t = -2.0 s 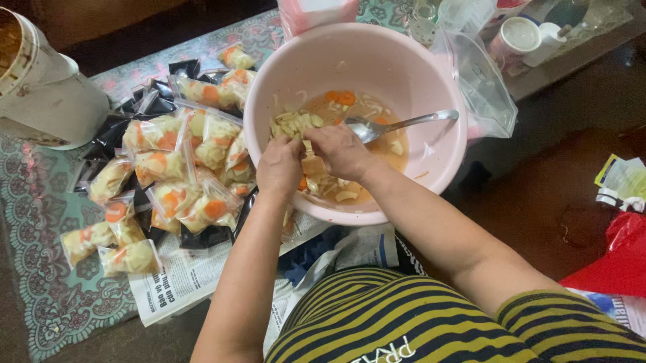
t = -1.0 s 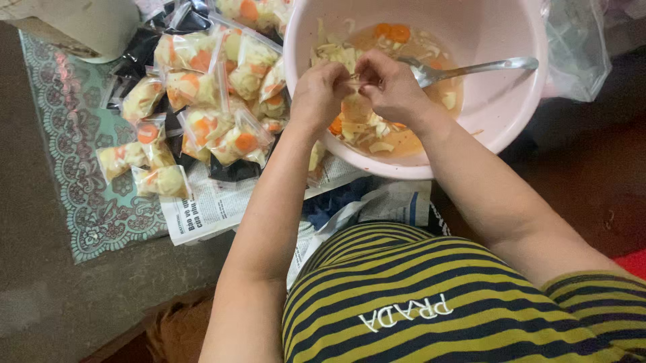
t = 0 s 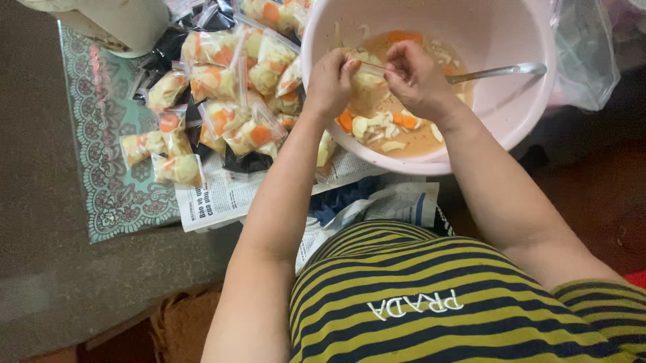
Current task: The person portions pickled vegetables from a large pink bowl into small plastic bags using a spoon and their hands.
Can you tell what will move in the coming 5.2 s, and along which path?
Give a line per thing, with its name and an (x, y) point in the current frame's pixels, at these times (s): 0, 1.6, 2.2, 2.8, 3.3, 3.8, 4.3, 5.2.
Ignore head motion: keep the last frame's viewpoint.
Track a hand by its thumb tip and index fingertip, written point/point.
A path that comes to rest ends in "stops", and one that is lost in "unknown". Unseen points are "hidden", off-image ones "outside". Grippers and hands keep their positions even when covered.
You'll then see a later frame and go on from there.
small zip bag of pickled vegetables: (367, 86) (234, 41) (223, 43) stops
small clear zip bag: hidden hidden hidden hidden (568, 64) (365, 153) (375, 136) (379, 125)
left hand: (354, 60)/(348, 64) (201, 12)/(201, 27) (241, 101)/(219, 68) (354, 190)/(350, 174) (342, 187)/(335, 171) (339, 129)/(363, 134) (369, 135)/(355, 128) (379, 131)/(381, 127)
right hand: (386, 75)/(389, 60) (403, 47)/(414, 38) (494, 29)/(496, 29) (563, 74)/(563, 63) (585, 51)/(584, 51) (401, 158)/(390, 149) (403, 135)/(403, 124) (394, 139)/(386, 124)

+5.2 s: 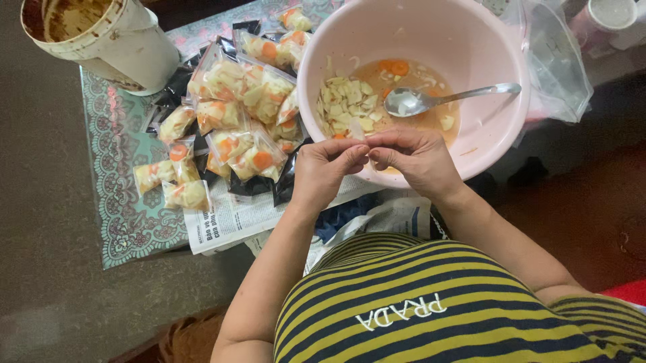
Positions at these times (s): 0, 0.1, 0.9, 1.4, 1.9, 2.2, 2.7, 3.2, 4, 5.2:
small clear zip bag: (361, 141) (361, 138) (361, 121) (384, 129) (319, 99) (316, 100) (316, 95) (348, 108) (375, 103) (348, 102)
metal spoon: (438, 100) (438, 100) (438, 100) (438, 100) (439, 98) (432, 60) (394, 102) (451, 73) (455, 54) (455, 91)
left hand: (362, 147)/(365, 143) (363, 145)/(365, 142) (364, 138)/(357, 146) (386, 154)/(380, 145) (329, 115)/(323, 111) (326, 114)/(320, 110) (322, 109)/(319, 104) (355, 120)/(349, 116) (376, 119)/(367, 113) (353, 111)/(342, 107)
right hand: (376, 154)/(368, 140) (374, 151)/(366, 138) (376, 136)/(371, 124) (406, 124)/(399, 119) (484, 77)/(477, 90) (456, 41)/(450, 47) (415, 79)/(409, 90) (520, 32)/(500, 53) (484, 35)/(472, 51) (465, 68)/(466, 82)

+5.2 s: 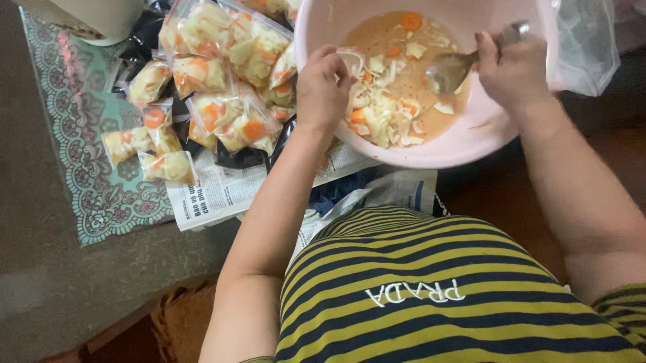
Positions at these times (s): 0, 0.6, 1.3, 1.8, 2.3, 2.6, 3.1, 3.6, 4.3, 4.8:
small clear zip bag: (348, 69) (355, 69) (367, 67) (363, 83) (358, 83) (355, 80) (358, 83) (362, 77) stops
metal spoon: (470, 57) (468, 52) (445, 52) (453, 50) (432, 93) (434, 88) (455, 28) (462, 28) (383, 36) (383, 36)
left hand: (353, 79)/(341, 75) (356, 81)/(346, 77) (360, 83)/(361, 82) (357, 88)/(357, 90) (346, 85)/(349, 82) (345, 88)/(346, 83) (352, 92)/(350, 85) (354, 89)/(352, 86) stops
right hand: (481, 30)/(479, 47) (538, 7)/(518, 25) (474, 55)/(468, 58) (485, 45)/(477, 57) (457, 47)/(450, 65) (476, 40)/(468, 57) (520, 12)/(506, 15) (502, 14)/(497, 22) (384, 81)/(370, 60) (390, 79)/(370, 79)

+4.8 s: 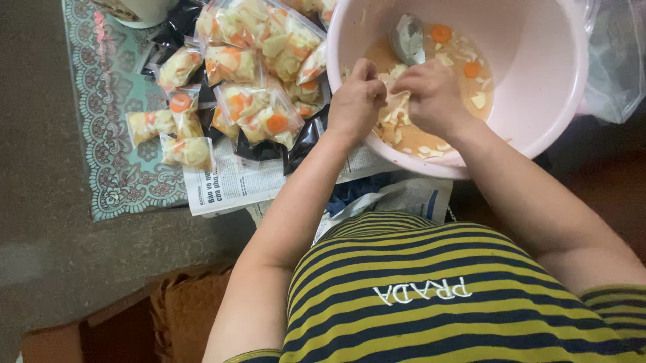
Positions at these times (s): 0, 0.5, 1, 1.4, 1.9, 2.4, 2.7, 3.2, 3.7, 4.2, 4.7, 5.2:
small clear zip bag: (393, 91) (391, 94) (391, 96) (395, 97) (389, 100) (390, 96) (386, 102) (385, 110) (385, 111) (383, 113) (387, 111) (381, 115)
right hand: (416, 93)/(396, 91) (399, 92)/(394, 81) (414, 104)/(383, 89) (411, 98)/(392, 83) (405, 94)/(402, 91) (405, 103)/(403, 98) (402, 107)/(399, 99) (400, 120)/(389, 104) (401, 123)/(386, 103) (400, 118)/(389, 102) (403, 111)/(401, 110) (392, 115)/(390, 109)

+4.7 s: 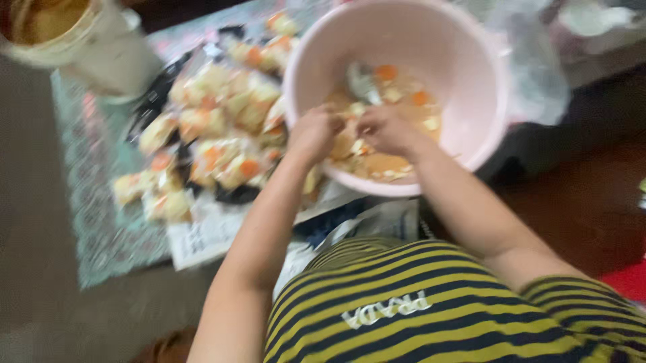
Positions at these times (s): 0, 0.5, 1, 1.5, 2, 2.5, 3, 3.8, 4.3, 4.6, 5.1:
small clear zip bag: (345, 137) (346, 139) (353, 137) (347, 138) (341, 136) (342, 130) (342, 130) (285, 67) (250, 86) hidden hidden
dark blue cloth: (328, 224) (328, 224) (328, 224) (328, 224) (328, 224) (328, 224) (328, 224) (328, 224) (328, 224) (328, 224) (331, 201)
left hand: (337, 131)/(341, 128) (333, 133)/(336, 132) (336, 132)/(332, 124) (332, 131)/(333, 131) (338, 128)/(335, 126) (339, 122)/(331, 120) (344, 109)/(336, 115) (252, 34)/(258, 53) (259, 81)/(230, 75) (285, 171)/(280, 168) (323, 225)/(311, 197)
right hand: (360, 135)/(358, 135) (349, 141)/(346, 135) (355, 133)/(353, 122) (349, 132)/(344, 120) (348, 130)/(343, 114) (346, 124)/(346, 107) (348, 116)/(347, 99) (390, 82)/(398, 69) (419, 96)/(424, 86) (441, 129)/(438, 119) (347, 199)/(342, 186)

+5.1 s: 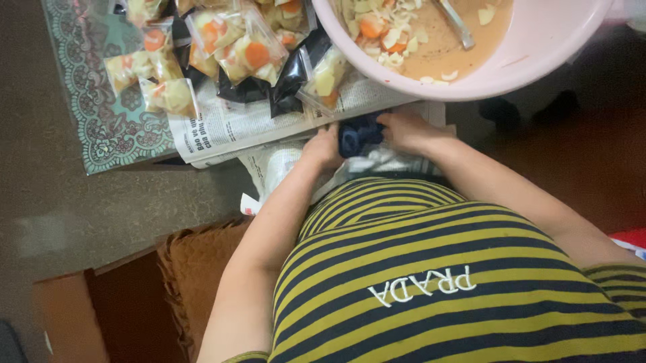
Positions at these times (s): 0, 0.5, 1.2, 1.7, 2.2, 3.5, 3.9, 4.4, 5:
dark blue cloth: (359, 135) (360, 128) (339, 141) (348, 126) (337, 108) (464, 122) stops
small clear zip bag: hidden hidden hidden hidden hidden hidden outside outside (378, 85)
left hand: (346, 161)/(335, 126) (353, 120)/(349, 113) (331, 131)/(331, 124) (334, 157)/(329, 130) (329, 157)/(322, 131) (330, 181)/(325, 159) (342, 170)/(337, 146) (371, 139)/(384, 121) (373, 97)/(364, 81)
right hand: (380, 137)/(375, 119) (357, 140)/(353, 120) (378, 154)/(353, 133) (434, 13)/(426, 9) (402, 43)/(401, 38) outside outside outside (403, 105)/(397, 87)

